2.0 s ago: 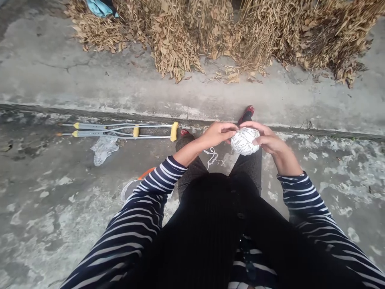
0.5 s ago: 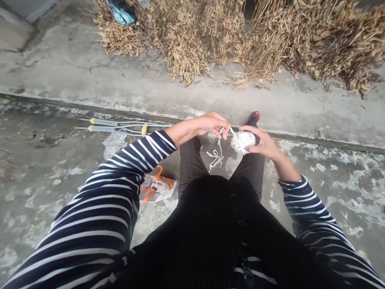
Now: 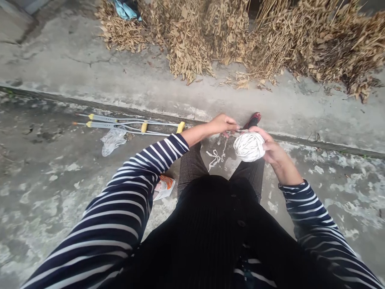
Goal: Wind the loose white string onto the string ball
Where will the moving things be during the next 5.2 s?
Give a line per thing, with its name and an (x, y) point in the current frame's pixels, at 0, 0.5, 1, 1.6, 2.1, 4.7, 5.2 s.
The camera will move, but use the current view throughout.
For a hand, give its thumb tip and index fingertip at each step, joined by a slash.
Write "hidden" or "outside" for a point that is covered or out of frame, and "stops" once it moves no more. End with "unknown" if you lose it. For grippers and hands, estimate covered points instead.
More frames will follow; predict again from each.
white string ball with loose end: (249, 146) (260, 144) (261, 140) (264, 117) hidden (365, 95) outside
left hand: (242, 129)/(239, 131) (251, 132)/(251, 132) (242, 128)/(242, 131) (241, 141)/(240, 145) (232, 144)/(226, 150) (225, 82)/(224, 85) unknown
right hand: (257, 148)/(248, 131) (267, 143)/(254, 126) (269, 139)/(257, 125) (271, 120)/(276, 105) unknown

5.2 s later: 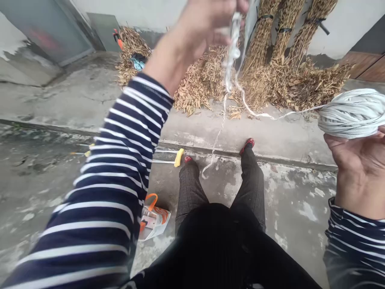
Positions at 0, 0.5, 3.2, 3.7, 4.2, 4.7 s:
white string ball with loose end: (348, 122) outside outside outside (370, 122) (285, 152)

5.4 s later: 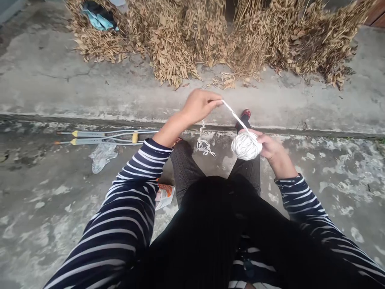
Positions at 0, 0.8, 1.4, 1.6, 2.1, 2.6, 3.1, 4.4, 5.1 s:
white string ball with loose end: (247, 145) (274, 111) (264, 117) (267, 122) (270, 129) (269, 125) (273, 111) (242, 103) (233, 139)
left hand: (221, 103)/(220, 107) (203, 153)/(202, 159) (249, 122)/(251, 111) (245, 122)/(247, 127) (248, 134)/(243, 139) (246, 153)/(243, 156) (237, 135)/(235, 136) (248, 158)/(246, 164) (231, 133)/(231, 138)
right hand: (256, 144)/(241, 132) (277, 118)/(283, 106) (272, 119)/(264, 104) (278, 122)/(265, 107) (287, 121)/(263, 115) (285, 115)/(263, 109) (288, 104)/(269, 84) (238, 118)/(239, 95) (228, 150)/(226, 134)

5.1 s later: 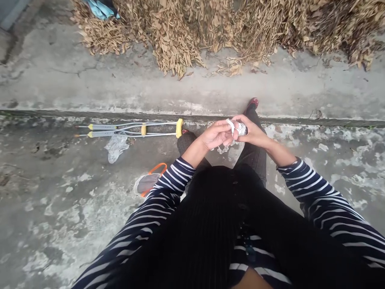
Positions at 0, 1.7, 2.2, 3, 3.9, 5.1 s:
white string ball with loose end: (238, 128) (253, 64) (253, 71) (246, 87) (239, 117) (254, 95)
left hand: (237, 121)/(236, 128) (242, 102)/(240, 107) (239, 108)/(235, 115) (229, 108)/(233, 114) (223, 105)/(220, 111) (236, 75)/(231, 82)
right hand: (233, 140)/(231, 124) (243, 85)/(247, 50) (241, 91)/(245, 57) (242, 99)/(240, 76) (244, 120)/(233, 107) (269, 105)/(243, 55)

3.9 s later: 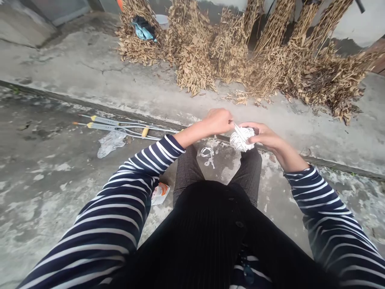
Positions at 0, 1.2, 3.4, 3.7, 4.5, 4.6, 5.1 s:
white string ball with loose end: (242, 139) (260, 123) hidden (311, 151) (266, 162) (263, 162) (249, 163)
left hand: (229, 126)/(227, 130) (245, 106)/(241, 110) (247, 111)/(248, 114) (223, 134)/(228, 132) (255, 138)/(251, 142) (254, 133)/(248, 138) (228, 138)/(229, 141)
right hand: (246, 142)/(238, 129) (270, 133)/(256, 95) unknown

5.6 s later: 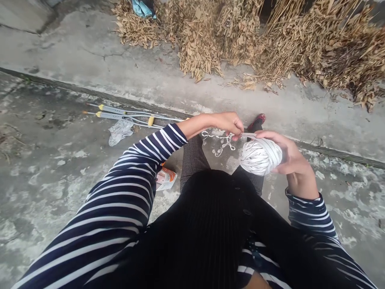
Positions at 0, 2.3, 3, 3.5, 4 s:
white string ball with loose end: (260, 156) (327, 161) (278, 155) (260, 159) (261, 155)
right hand: (271, 173)/(257, 138) (372, 178)/(309, 129) (290, 169)/(278, 137) (269, 176)/(259, 136) (261, 171)/(259, 142)

